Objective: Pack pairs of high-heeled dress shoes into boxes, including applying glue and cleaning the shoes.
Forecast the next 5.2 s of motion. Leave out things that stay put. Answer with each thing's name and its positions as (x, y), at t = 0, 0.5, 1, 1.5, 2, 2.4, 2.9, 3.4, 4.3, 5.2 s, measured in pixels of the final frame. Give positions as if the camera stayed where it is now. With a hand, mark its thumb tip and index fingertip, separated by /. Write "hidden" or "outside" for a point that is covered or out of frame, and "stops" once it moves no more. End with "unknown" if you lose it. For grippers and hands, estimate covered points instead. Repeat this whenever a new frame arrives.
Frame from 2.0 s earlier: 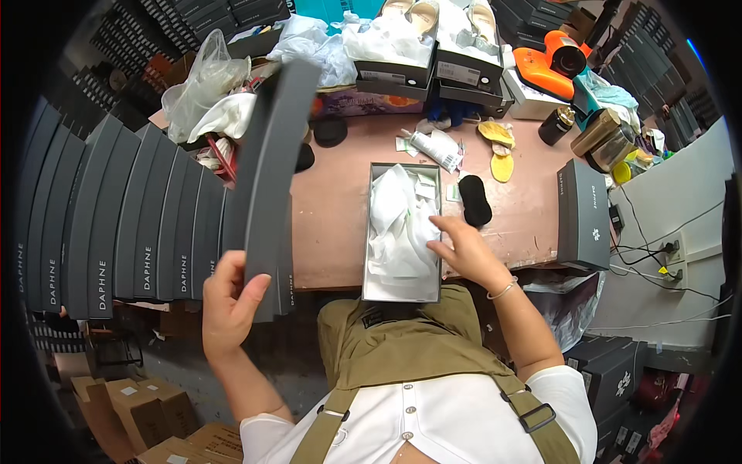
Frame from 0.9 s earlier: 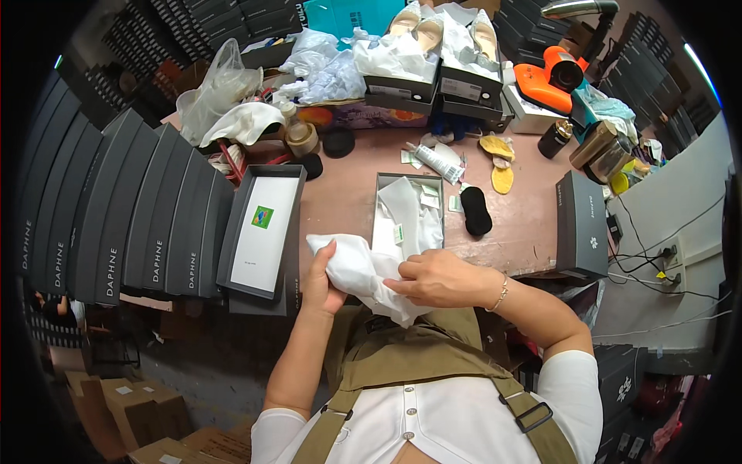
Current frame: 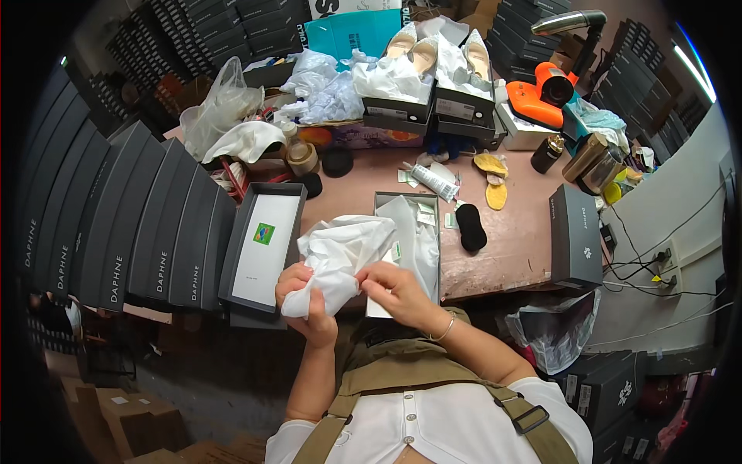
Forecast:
silver rhinestone high-heeled shoe: (336, 258) (344, 266) (365, 255) (443, 255) (384, 316) (386, 321) (361, 325) (414, 322) (380, 315) (366, 328)
white shoe dust bag: (339, 258) (361, 266) (371, 269) (330, 189) (318, 271) stops
thin translucent toe wrap: hidden hidden hidden (427, 220) (363, 271) (367, 274) (378, 286) (592, 316) hidden hidden
left hand: (313, 293)/(301, 285) (274, 254)/(295, 258) (335, 281)/(322, 258) (341, 253)/(333, 240) (346, 288)/(381, 279) (349, 292)/(383, 288) (360, 296)/(387, 301) (407, 282)/(441, 310) (341, 293)/(372, 279) (374, 332)/(380, 316)
right hand: (366, 285)/(370, 289) (351, 338)/(350, 332) (428, 287)/(408, 262) (460, 309)/(470, 303) (386, 301)/(375, 289) (387, 304)/(385, 298) (388, 292)/(389, 287) (598, 340)/(598, 335) (343, 293)/(355, 285) (411, 307)/(399, 285)

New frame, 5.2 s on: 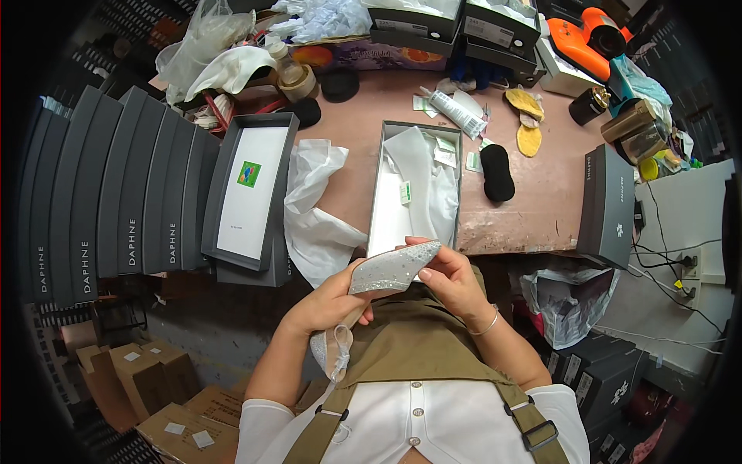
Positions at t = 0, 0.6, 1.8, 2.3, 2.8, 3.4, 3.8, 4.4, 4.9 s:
silver rhinestone high-heeled shoe: (363, 291) (355, 296) (344, 318) (344, 318) (344, 300) (361, 316) (361, 315) (377, 319) (395, 314)
glue tube: (456, 114) (456, 114) (456, 114) (456, 114) (456, 114) (456, 114) (456, 114) (446, 106) (466, 86)
left hand: (372, 296)/(382, 274) (364, 301)/(377, 283) (363, 320)/(378, 307) (364, 320)/(378, 310) (352, 300)/(361, 295) (366, 310)/(375, 309) (354, 317)/(371, 290) (367, 265)/(402, 257) (376, 243)/(398, 236)
right hand: (419, 272)/(407, 241) (400, 287)/(389, 256) (369, 327)/(360, 295) (368, 330)/(357, 297) (382, 293)/(374, 243) (371, 336)/(358, 295) (375, 325)/(360, 289) (450, 120)/(455, 110) (467, 100)/(469, 86)

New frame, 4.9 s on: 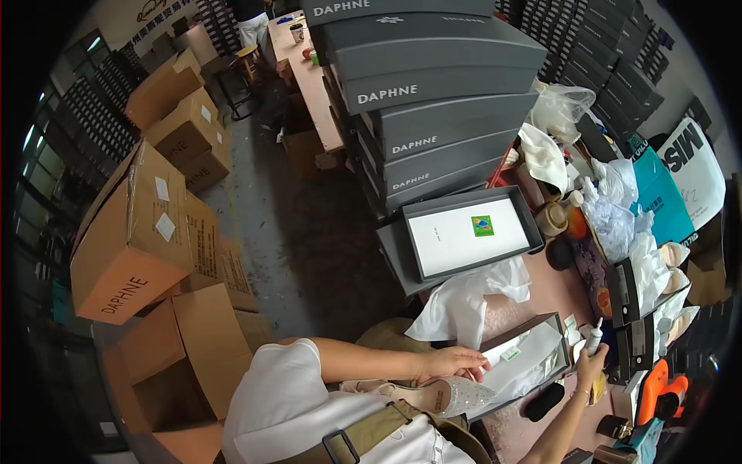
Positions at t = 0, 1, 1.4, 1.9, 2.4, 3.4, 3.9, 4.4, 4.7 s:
silver rhinestone high-heeled shoe: (429, 397) (408, 405) (418, 404) stops
glue tube: (592, 342) (514, 388) (515, 388) (532, 455) (524, 457) (519, 453) (525, 402) (500, 389) (502, 388)
left hand: (484, 360)/(490, 369) (474, 370)/(470, 387) (472, 372)/(449, 386) (463, 373)/(439, 385) (461, 370)/(438, 384) (461, 373)/(438, 386) (469, 371)/(452, 384) (470, 382)/(457, 394) (470, 385)/(454, 395)
right hand: (585, 351)/(595, 346) (511, 391)/(512, 370) (504, 386)/(507, 369) outside/(535, 436) (496, 459)/(522, 435) (496, 453)/(519, 431) (535, 410)/(526, 391) (512, 391)/(499, 378) (512, 391)/(500, 379)

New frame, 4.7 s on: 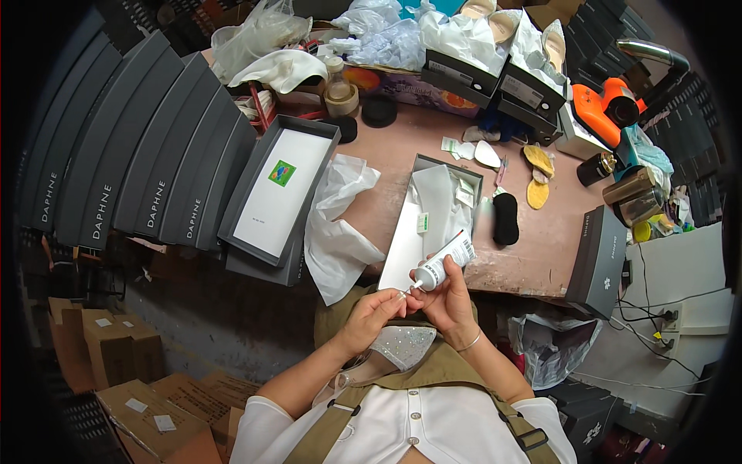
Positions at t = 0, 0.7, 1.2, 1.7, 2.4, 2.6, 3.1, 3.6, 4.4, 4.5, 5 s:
silver rhinestone high-heeled shoe: (386, 355) (385, 355) (385, 355) (388, 356) (355, 329) (343, 316) (351, 312) (350, 266) (367, 282) (364, 279) (349, 266)
glue tube: (444, 261) (443, 261) (444, 262) (454, 259) (538, 212) (524, 196) (515, 188) stops
left hand: (399, 298)/(400, 316) (399, 298)/(404, 316) (399, 299)/(405, 317) (400, 302)/(399, 320) (313, 292)/(371, 303) (319, 319)/(364, 310) (356, 304)/(382, 304) (349, 259)/(378, 272) (371, 262)/(396, 269) (364, 263)/(389, 270) (349, 255)/(371, 264)
right hand: (451, 257)/(430, 258) (449, 257)/(428, 259) (448, 259)/(428, 259) (442, 270)/(434, 260) (533, 224)/(544, 219) (521, 206)/(533, 197) (512, 133)/(520, 139) (502, 138)/(504, 140) (439, 158)/(436, 147) (437, 153)/(435, 146) (428, 153)/(424, 148)

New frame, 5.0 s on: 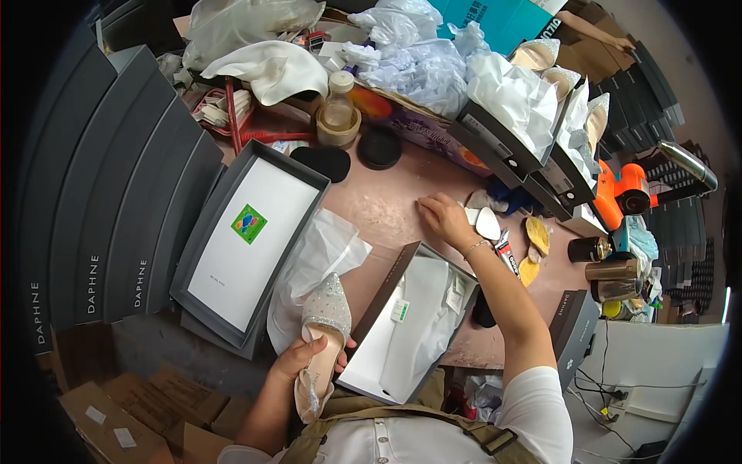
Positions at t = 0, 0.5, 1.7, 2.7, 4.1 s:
silver rhinestone high-heeled shoe: (322, 343) (323, 342) (329, 361) (355, 410) (350, 410)
left hand: (324, 338)/(345, 338) (325, 338)/(347, 339) (340, 354)/(356, 356) (354, 397)/(365, 385) (349, 398)/(358, 379)
right hand: (426, 210)/(422, 202) (428, 201)/(424, 192) (445, 225)/(433, 213) (414, 390)/(408, 366) (407, 391)/(404, 371)

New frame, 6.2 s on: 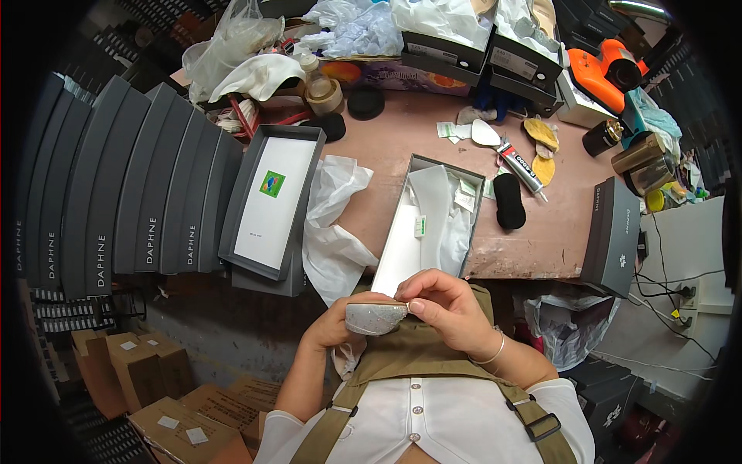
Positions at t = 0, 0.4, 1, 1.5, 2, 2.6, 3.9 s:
silver rhinestone high-heeled shoe: (368, 324) (364, 321) (345, 251) (361, 189) (361, 189) (361, 189) hidden
white tissue divider sheet: (432, 220) (432, 220) (432, 220) (430, 222) (428, 223) (426, 244) hidden
shoe in white dust bag: (456, 238) (456, 238) (456, 238) (456, 238) (453, 250) (468, 222) (354, 219)
left hand: (379, 326)/(390, 299) (376, 324)/(390, 304) (352, 242)/(366, 243) (417, 240)/(416, 213) (447, 258)/(448, 227) (417, 263)/(414, 252) (364, 300)/(352, 238)
right hand: (412, 305)/(405, 295) (411, 295)/(399, 292) (478, 241)/(474, 245) (450, 233)/(455, 221) (453, 225)/(448, 206) (486, 225)/(484, 199) (428, 243)/(429, 208)

